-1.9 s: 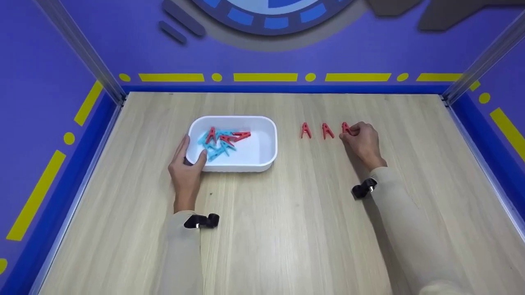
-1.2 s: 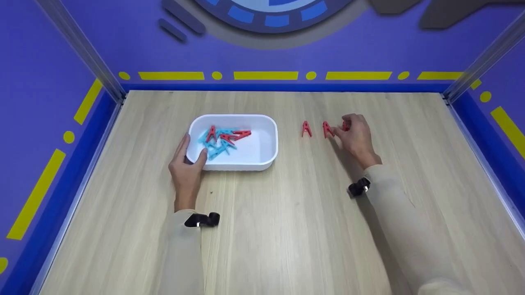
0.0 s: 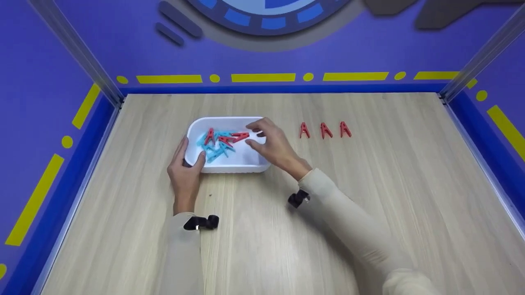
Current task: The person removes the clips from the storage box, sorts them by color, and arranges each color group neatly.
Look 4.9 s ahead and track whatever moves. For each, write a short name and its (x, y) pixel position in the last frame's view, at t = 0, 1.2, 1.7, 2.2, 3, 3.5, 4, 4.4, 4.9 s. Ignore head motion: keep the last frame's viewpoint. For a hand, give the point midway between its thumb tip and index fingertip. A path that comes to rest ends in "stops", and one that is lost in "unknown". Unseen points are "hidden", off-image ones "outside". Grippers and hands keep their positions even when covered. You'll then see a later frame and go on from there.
red plastic clip: (226, 141) (226, 141) (226, 141) (226, 141) (228, 143) (228, 140) (234, 131) (245, 127) (266, 130)
right hand: (250, 138) (233, 143) (232, 145) (233, 146) (237, 148) (237, 144) (242, 139) (254, 137) (274, 139)

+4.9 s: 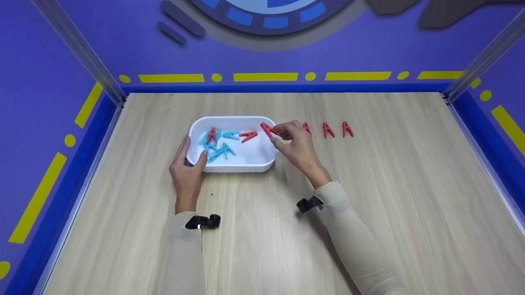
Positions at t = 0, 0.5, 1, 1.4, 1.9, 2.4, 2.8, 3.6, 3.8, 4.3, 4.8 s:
red plastic clip: (267, 129) (285, 135) (297, 138) (303, 141) (306, 143) (310, 146) (310, 146) (309, 144) (310, 145) hidden hidden
right hand: (276, 139) (292, 144) (303, 147) (308, 150) (311, 153) (313, 154) (313, 154) (312, 153) (313, 152) (304, 144) (281, 134)

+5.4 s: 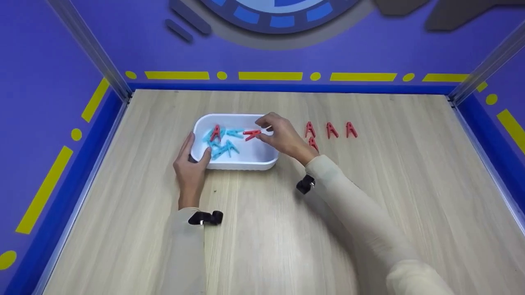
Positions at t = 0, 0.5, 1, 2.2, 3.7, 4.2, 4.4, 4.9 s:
red plastic clip: (252, 134) (252, 134) (251, 134) (252, 129) (288, 138) (305, 135) (311, 136) (327, 136)
right hand: (260, 134) (251, 136) (250, 137) (250, 136) (285, 141) (300, 139) (307, 140) (323, 140)

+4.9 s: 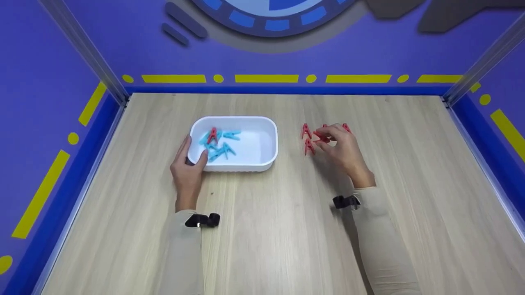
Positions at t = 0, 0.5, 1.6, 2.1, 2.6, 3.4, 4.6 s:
red plastic clip: (322, 138) (329, 145) (329, 151) (328, 153) (331, 150) stops
right hand: (319, 142) (327, 152) (335, 151) (333, 151) (336, 149) stops

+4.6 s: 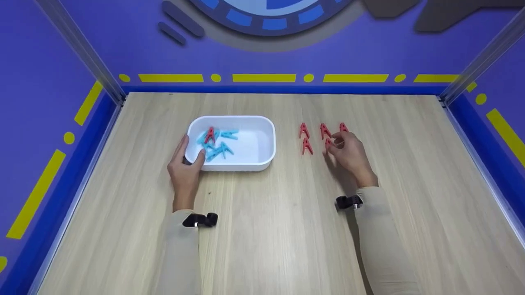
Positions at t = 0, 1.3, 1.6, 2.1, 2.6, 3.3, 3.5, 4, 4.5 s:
right hand: (332, 146) (258, 140) (243, 141) (226, 139) (219, 140) (218, 142) (221, 141) (217, 146) (217, 138)

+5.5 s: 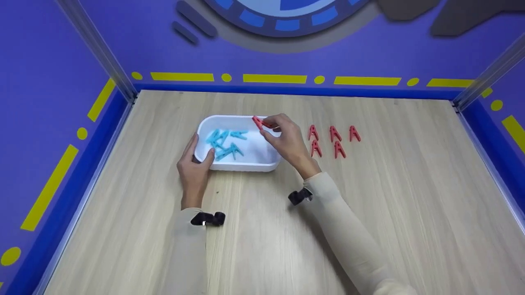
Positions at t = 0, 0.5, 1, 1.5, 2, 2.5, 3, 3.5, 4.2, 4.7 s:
red plastic clip: (258, 124) (286, 124) (318, 128) (349, 133) (360, 142) (358, 148) stops
right hand: (265, 130) (293, 132) (324, 136) (353, 140) (363, 148) (361, 152) (337, 138) (296, 131) (249, 146) (238, 151)

